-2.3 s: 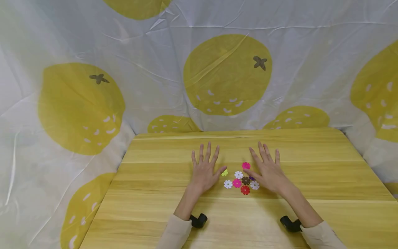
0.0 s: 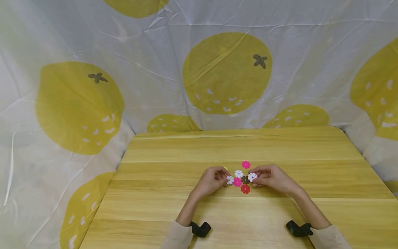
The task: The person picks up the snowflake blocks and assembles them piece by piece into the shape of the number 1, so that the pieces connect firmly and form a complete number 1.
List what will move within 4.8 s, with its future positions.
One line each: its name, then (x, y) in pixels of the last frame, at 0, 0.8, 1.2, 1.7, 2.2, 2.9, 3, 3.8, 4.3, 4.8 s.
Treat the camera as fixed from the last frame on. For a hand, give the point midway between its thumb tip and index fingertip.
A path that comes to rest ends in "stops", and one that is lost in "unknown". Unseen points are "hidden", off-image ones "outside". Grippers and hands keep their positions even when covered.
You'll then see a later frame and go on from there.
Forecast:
white snowflake block: (229, 181) (235, 173) (236, 174) (236, 174) (234, 171) (229, 170) (228, 171) (223, 172) stops
white snowflake block: (252, 177) (242, 172) (242, 173) (241, 173) (240, 170) (236, 170) (234, 171) (229, 172) stops
red snowflake block: (245, 189) (245, 189) (245, 189) (245, 189) (245, 189) (245, 189) (245, 189) (245, 189) (246, 189) (239, 174)
left hand: (225, 180) (231, 173) (230, 174) (230, 174) (229, 171) (234, 172) (233, 172) (227, 173) stops
right hand: (249, 178) (238, 173) (238, 173) (238, 174) (236, 170) (236, 170) (237, 171) (242, 189) (242, 191) (237, 173)

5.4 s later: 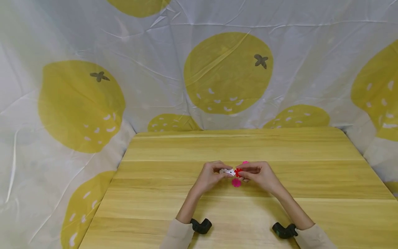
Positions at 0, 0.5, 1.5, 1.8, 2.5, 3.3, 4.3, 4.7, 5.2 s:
pink snowflake block: (246, 163) (246, 163) (246, 163) (246, 163) (246, 163) (246, 163) (249, 164) (248, 165) (241, 170)
right hand: (234, 172) (234, 173) (236, 172) (236, 171) (234, 169) (241, 161) (244, 165) (244, 165) (239, 171)

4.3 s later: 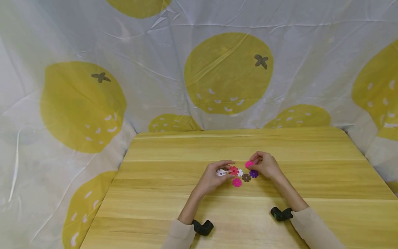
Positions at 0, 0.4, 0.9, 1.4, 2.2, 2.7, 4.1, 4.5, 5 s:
white snowflake block: (221, 172) (221, 171) (221, 170) (219, 169) (217, 170) (218, 170) (223, 171) (217, 170) (213, 171)
red snowflake block: (233, 171) (234, 170) (233, 169) (231, 169) (231, 170) (232, 170) (231, 168) (223, 168) (218, 169)
pink snowflake block: (249, 164) (248, 165) (242, 170) (240, 169) (237, 171) (237, 171) (236, 169) (229, 169) (224, 169)
left hand: (231, 170) (232, 171) (231, 171) (230, 170) (228, 170) (229, 171) (233, 169) (226, 169) (221, 169)
right hand: (245, 166) (245, 165) (239, 171) (236, 169) (236, 170) (235, 171) (237, 167) (234, 170) (234, 181)

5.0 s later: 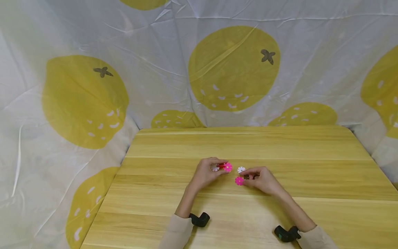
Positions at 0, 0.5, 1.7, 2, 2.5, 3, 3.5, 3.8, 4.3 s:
pink snowflake block: (239, 181) (240, 182) (239, 172) (238, 171) (238, 172) (239, 171) (239, 171) (239, 169) (240, 166)
left hand: (225, 167) (226, 171) (229, 173) (230, 173) (230, 173) (230, 171) (231, 171) (229, 170) (234, 168)
right hand: (237, 179) (237, 183) (236, 171) (236, 171) (236, 171) (236, 169) (237, 170) (238, 168) (239, 165)

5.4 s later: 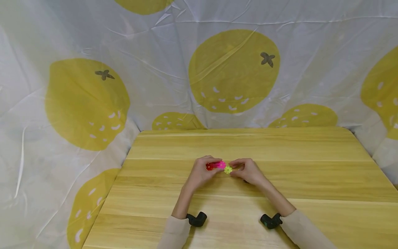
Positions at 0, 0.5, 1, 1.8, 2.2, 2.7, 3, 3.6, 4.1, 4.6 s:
left hand: (219, 166) (217, 167) (219, 169) (224, 172) (225, 173) (225, 172) (226, 172) (227, 172) (225, 172) (231, 169)

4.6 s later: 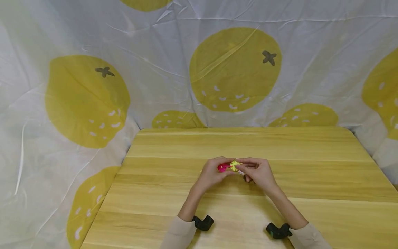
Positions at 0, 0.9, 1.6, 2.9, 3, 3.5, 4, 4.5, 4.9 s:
left hand: (231, 167) (224, 169) (226, 170) stops
right hand: (233, 164) (238, 173) (237, 171) (234, 167) stops

